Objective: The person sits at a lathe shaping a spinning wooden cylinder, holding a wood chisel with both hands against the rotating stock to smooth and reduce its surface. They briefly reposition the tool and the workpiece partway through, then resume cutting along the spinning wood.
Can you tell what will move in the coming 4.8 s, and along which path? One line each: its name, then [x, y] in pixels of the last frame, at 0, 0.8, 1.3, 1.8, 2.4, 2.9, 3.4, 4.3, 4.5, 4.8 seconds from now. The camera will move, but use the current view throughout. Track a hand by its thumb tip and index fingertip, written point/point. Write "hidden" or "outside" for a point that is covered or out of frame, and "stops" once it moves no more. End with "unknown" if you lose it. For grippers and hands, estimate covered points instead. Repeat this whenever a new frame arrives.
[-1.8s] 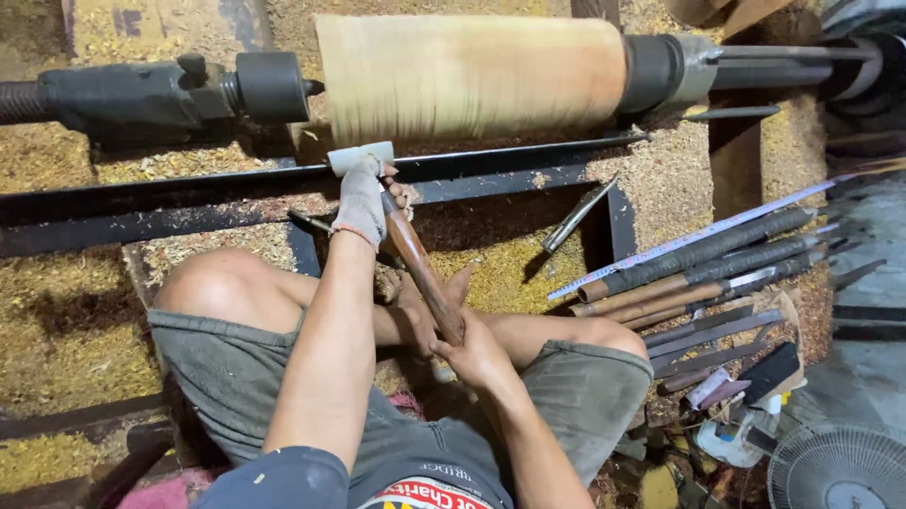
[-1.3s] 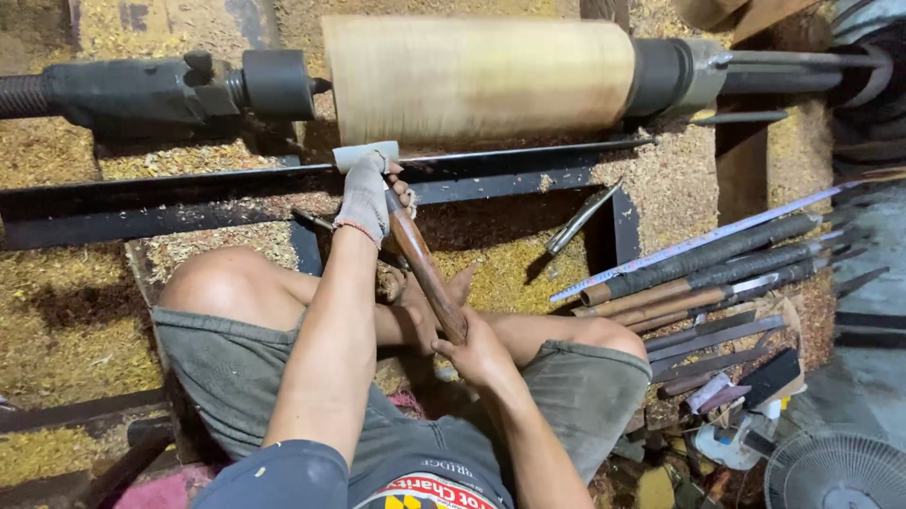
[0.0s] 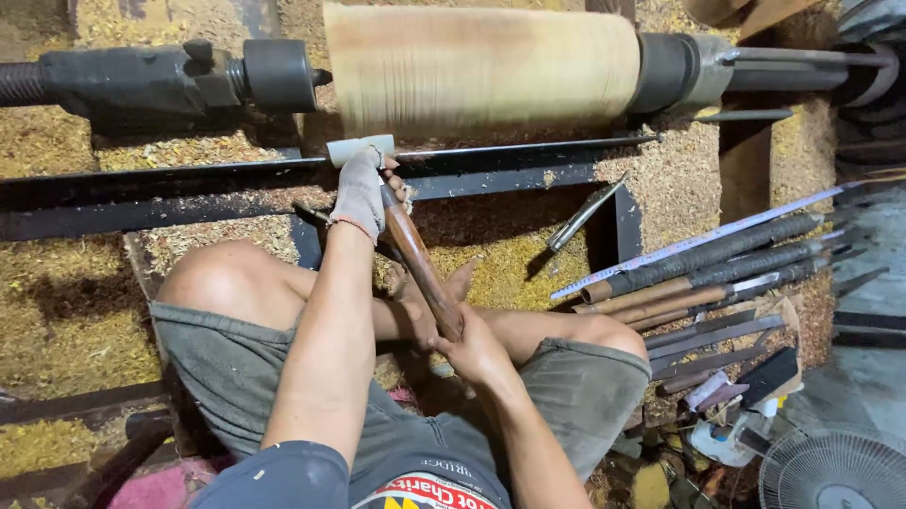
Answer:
long chisel with brown wooden handle: [422, 266] [413, 274] [409, 278] [407, 279] [406, 279] [402, 280] [411, 275] [465, 276] [495, 286] [612, 312]
short white plastic tube: [361, 148] [359, 154] [358, 150] [358, 152] [354, 150] [355, 151] [350, 153] [364, 154] [374, 139] [442, 116]
left hand: [382, 157]/[387, 166] [380, 158]/[385, 167] [382, 160]/[383, 169] [380, 162]/[384, 169] [375, 159]/[380, 168] [383, 159]/[378, 170] [376, 159]/[374, 169] [389, 158]/[387, 169] [401, 149]/[399, 159] [401, 106]/[425, 98]
right hand: [429, 344]/[446, 310] [429, 343]/[445, 311] [427, 343]/[443, 314] [428, 343]/[448, 311] [425, 345]/[443, 312] [429, 341]/[444, 309] [424, 344]/[442, 311] [426, 347]/[449, 313] [438, 342]/[459, 305] [493, 367]/[507, 330]

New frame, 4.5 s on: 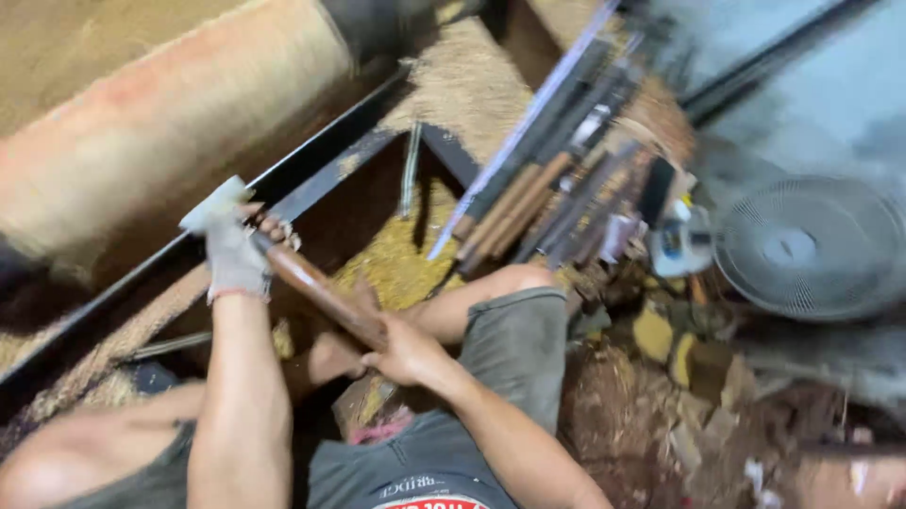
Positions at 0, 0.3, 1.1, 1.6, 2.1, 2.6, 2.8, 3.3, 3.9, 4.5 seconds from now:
long chisel with brown wooden handle: [326, 300] [353, 275] [646, 292] [692, 260] [671, 208] stops
short white plastic tube: [215, 205] [236, 160] [468, 32] [545, 188] [529, 188] [513, 187] [469, 164] [442, 190] [443, 243] [370, 210]
chisel with dark handle and flat blade: [555, 181] [555, 181] [555, 181] [555, 181] [637, 216] [757, 299] [609, 341] [539, 354] [468, 350] [382, 288]
left hand: [249, 201]/[253, 211] [180, 171]/[211, 150] [453, 36]/[460, 34] [566, 208]/[566, 197] [578, 225]/[568, 205] [521, 205]/[543, 194] [462, 181]/[467, 172] [421, 218]/[432, 187] [447, 278]/[411, 249] [382, 215]/[387, 220]
right hand: [363, 362]/[373, 317] [413, 362]/[418, 321] [638, 308]/[645, 289] [689, 239]/[689, 241] [584, 195]/[599, 200] [684, 323]/[677, 293] [569, 351]/[566, 318] [510, 341]/[496, 310] [474, 335]/[479, 309] [413, 305]/[421, 296]

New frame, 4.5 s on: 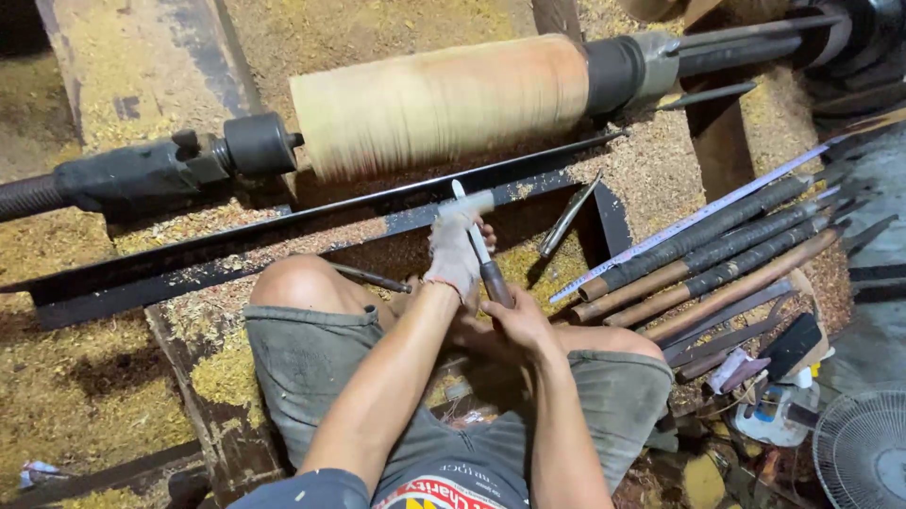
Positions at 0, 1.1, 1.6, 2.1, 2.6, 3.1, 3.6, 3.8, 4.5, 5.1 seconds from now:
short white plastic tube: [466, 206] [437, 178] [436, 176] [430, 177] [441, 177] [462, 176] [454, 174] [453, 174] [435, 177] [430, 180]
chisel with dark handle and flat blade: [491, 274] [482, 226] [482, 224] [478, 227] [483, 222] [512, 216] [508, 221] [504, 223] [477, 229] [456, 238]
left hand: [475, 214]/[478, 219] [455, 184]/[459, 190] [454, 182]/[457, 187] [450, 183]/[453, 188] [460, 181]/[464, 188] [482, 183]/[485, 190] [472, 182]/[476, 187] [469, 181]/[476, 186] [455, 183]/[461, 189] [448, 185]/[455, 191]
right hand: [484, 304]/[491, 298] [469, 298]/[474, 289] [469, 296]/[474, 287] [464, 297]/[472, 284] [471, 298]/[480, 282] [487, 299]/[498, 282] [480, 296]/[489, 285] [477, 294]/[485, 286] [469, 298]/[478, 285] [466, 299]/[476, 286]

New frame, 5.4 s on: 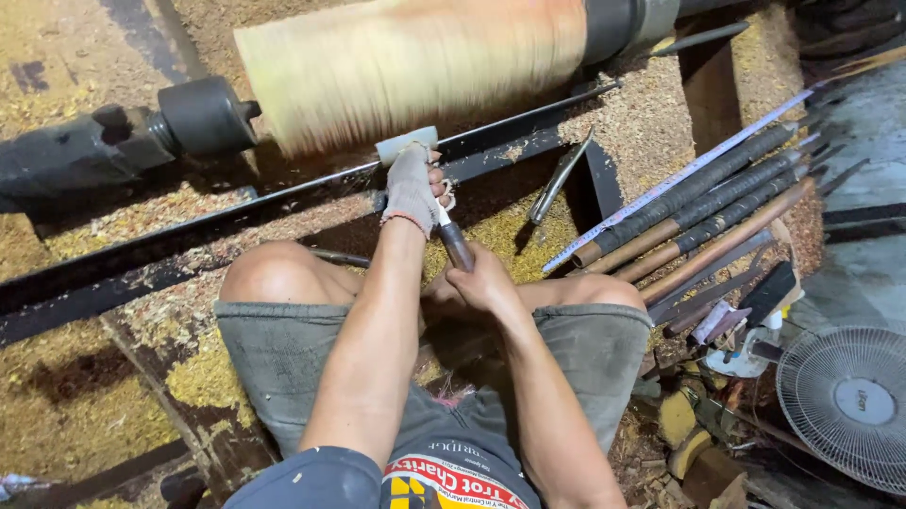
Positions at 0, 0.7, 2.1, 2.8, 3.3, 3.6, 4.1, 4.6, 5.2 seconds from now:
short white plastic tube: [406, 144] [400, 143] [397, 144] [384, 150] [374, 151] [372, 152] [366, 154] [359, 157] [353, 157]
chisel with dark handle and flat blade: [452, 238] [447, 236] [445, 237] [435, 241] [431, 241] [427, 241] [424, 240] [420, 244] [415, 242]
left hand: [427, 151]/[436, 154] [421, 151]/[427, 154] [416, 151]/[425, 154] [407, 154]/[414, 159] [391, 154]/[403, 159] [394, 156]/[402, 160] [386, 158]/[396, 160] [375, 156]/[388, 163] [374, 161]/[382, 164]
right hand: [454, 271]/[462, 259] [447, 273]/[459, 258] [447, 273]/[457, 260] [439, 275]/[451, 263] [436, 277]/[445, 263] [432, 276]/[440, 259] [430, 276]/[438, 258] [427, 277]/[434, 257] [419, 279]/[429, 258]

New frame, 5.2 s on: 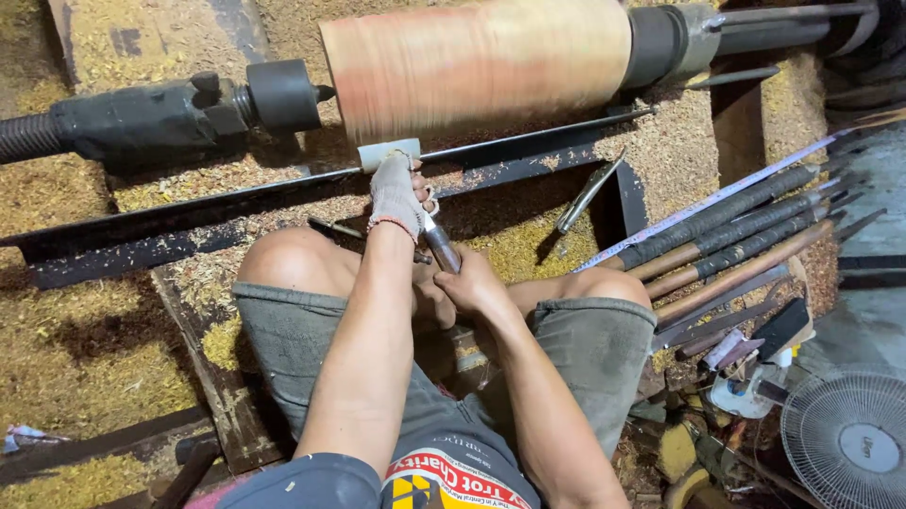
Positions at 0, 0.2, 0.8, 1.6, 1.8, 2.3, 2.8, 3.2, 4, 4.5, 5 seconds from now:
short white plastic tube: [389, 153] [385, 154] [378, 156] [370, 158] [369, 157] [379, 153] [379, 152] [374, 152] [368, 156] [363, 157] [445, 153]
chisel with dark handle and flat blade: [437, 240] [435, 242] [429, 242] [422, 241] [421, 242] [431, 241] [430, 239] [427, 237] [422, 240] [414, 240] [483, 247]
left hand: [409, 159]/[416, 162] [406, 160]/[414, 162] [397, 161]/[404, 163] [392, 163]/[397, 165] [388, 160]/[395, 165] [403, 160]/[408, 162] [400, 156]/[408, 160] [395, 156]/[404, 159] [390, 159]/[397, 163] [381, 160]/[390, 164] [470, 155]/[462, 171]
right hand: [437, 276]/[448, 258] [437, 275]/[447, 256] [430, 277]/[441, 261] [426, 275]/[437, 264] [423, 276]/[436, 266] [430, 275]/[440, 257] [431, 271]/[439, 249] [428, 273]/[440, 259] [424, 273]/[437, 261] [417, 272]/[430, 261] [489, 309]/[500, 278]

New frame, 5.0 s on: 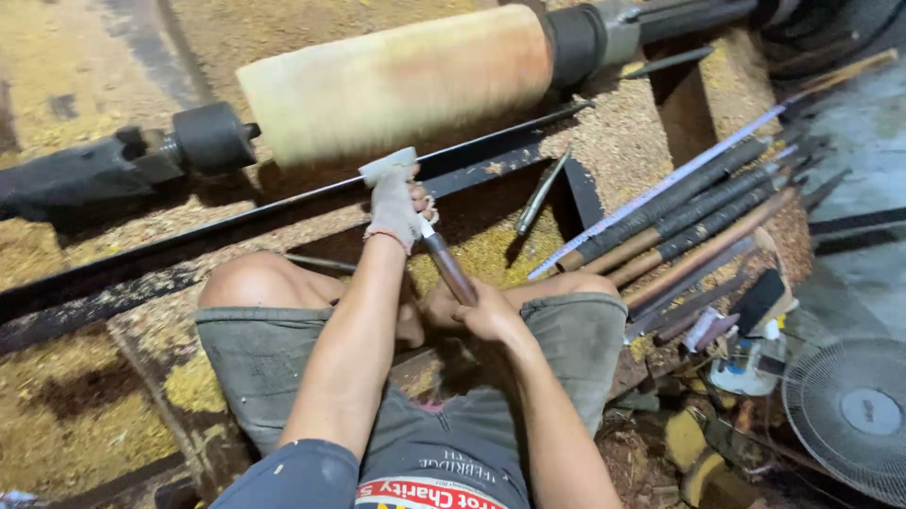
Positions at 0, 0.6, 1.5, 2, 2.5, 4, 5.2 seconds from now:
short white plastic tube: [388, 165] [435, 157] [424, 154] [436, 149] [452, 145] [445, 146] [441, 147]
chisel with dark handle and flat blade: [439, 252] [476, 242] [468, 240] [476, 236] [487, 232] [485, 232] [479, 232]
left hand: [414, 164]/[408, 181] [454, 163]/[460, 165] [443, 158]/[451, 163] [454, 157]/[460, 159] [471, 152]/[478, 156] [463, 155]/[470, 157] [458, 151]/[466, 157]
right hand: [452, 312]/[461, 280] [489, 299]/[496, 277] [484, 295]/[489, 272] [489, 292]/[497, 271] [499, 287]/[506, 264] [501, 288]/[506, 268] [486, 278]/[492, 253]

